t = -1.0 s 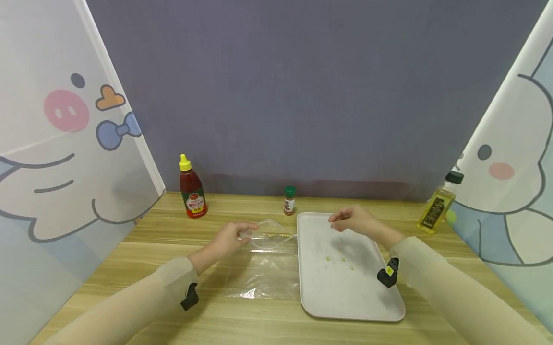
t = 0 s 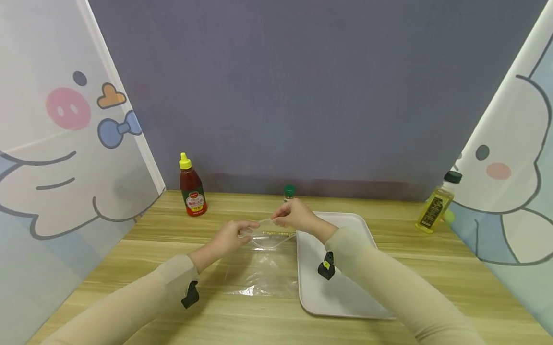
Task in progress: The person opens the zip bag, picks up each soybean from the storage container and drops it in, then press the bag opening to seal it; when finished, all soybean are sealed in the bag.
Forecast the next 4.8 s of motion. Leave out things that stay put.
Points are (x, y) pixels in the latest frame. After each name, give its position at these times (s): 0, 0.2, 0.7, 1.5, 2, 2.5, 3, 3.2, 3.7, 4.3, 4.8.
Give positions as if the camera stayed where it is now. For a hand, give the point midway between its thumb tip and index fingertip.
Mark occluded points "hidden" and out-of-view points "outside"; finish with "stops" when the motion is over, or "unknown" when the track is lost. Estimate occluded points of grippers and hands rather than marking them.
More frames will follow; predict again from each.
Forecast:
small yellow soybean: (339, 248) (339, 248) (339, 248) (339, 248) (339, 249) (338, 249) (333, 239) (322, 230) (284, 222) hidden hidden
right hand: (271, 224) (272, 224) (298, 221) (340, 252) (340, 255) (341, 255) (335, 244) (323, 234) (283, 226) (271, 224) (304, 223)

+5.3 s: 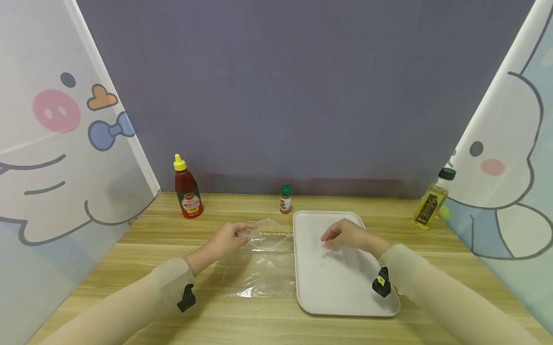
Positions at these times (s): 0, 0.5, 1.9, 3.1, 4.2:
small yellow soybean: (323, 256) (323, 256) (297, 227) hidden hidden
right hand: (326, 247) (325, 262) (297, 230) (292, 224) (342, 260)

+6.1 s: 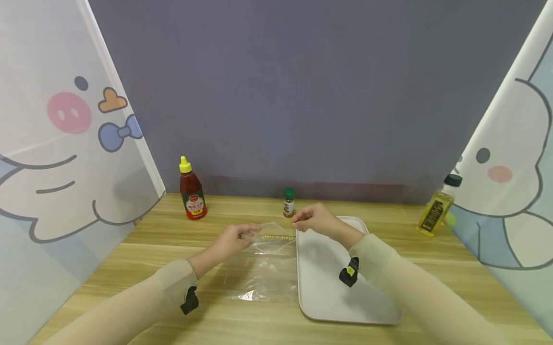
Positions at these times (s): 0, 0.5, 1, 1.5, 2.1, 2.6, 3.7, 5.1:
small yellow soybean: (293, 224) (273, 223) hidden hidden hidden hidden hidden hidden
small yellow soybean: (350, 270) (350, 270) (350, 270) (350, 270) (350, 270) (349, 270) (333, 251) (274, 224)
right hand: (293, 228) (271, 228) (291, 226) (324, 236) (347, 266) (352, 279) (334, 256) (273, 230)

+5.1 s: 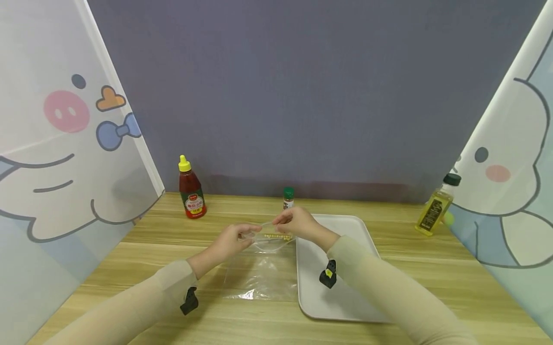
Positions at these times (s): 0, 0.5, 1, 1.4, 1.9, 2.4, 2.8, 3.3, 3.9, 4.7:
left hand: (255, 239) (250, 234) (248, 225) (240, 221) (236, 220) (233, 220) (233, 222) (264, 216) (285, 227) (271, 229)
right hand: (273, 229) (287, 239) (289, 234) (290, 230) (288, 226) (288, 225) (289, 225) (286, 227) stops

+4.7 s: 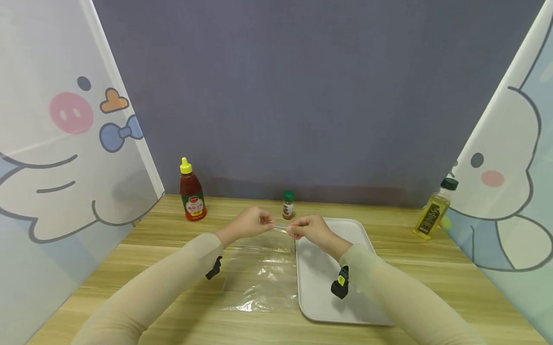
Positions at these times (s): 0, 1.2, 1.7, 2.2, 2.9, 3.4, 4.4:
clear plastic zip bag: (263, 266) (263, 266) (263, 266) (261, 268) (250, 261) (247, 266) (246, 271)
left hand: (271, 230) (240, 228) (236, 229) (232, 228) (232, 223) (230, 228) (227, 231)
right hand: (286, 232) (288, 232) (288, 231) (286, 231) (275, 223) (275, 228) (280, 223)

